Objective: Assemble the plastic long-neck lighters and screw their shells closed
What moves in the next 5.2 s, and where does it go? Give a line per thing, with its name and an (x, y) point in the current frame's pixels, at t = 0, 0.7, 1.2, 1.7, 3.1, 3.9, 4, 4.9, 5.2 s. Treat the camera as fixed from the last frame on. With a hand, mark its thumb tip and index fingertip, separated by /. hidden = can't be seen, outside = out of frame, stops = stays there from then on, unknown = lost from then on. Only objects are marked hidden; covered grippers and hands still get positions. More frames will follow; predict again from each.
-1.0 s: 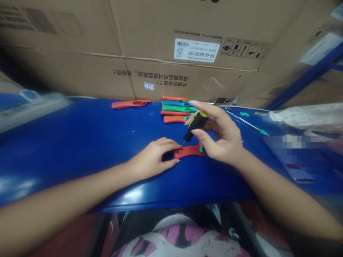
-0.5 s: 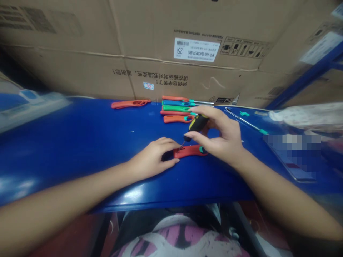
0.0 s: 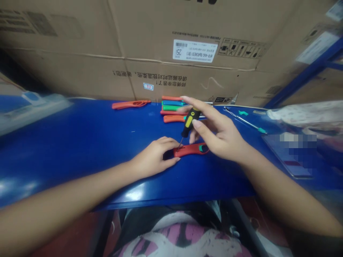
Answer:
black and yellow screwdriver: (189, 124) (186, 123) (188, 127) (189, 127) stops
right hand: (193, 126)/(182, 105) (192, 117)/(177, 99) (184, 131)/(178, 114) (185, 128)/(177, 113) (187, 132)/(179, 119) (192, 128)/(178, 119) (193, 125)/(175, 114) (188, 129)/(178, 115) (187, 128)/(179, 116)

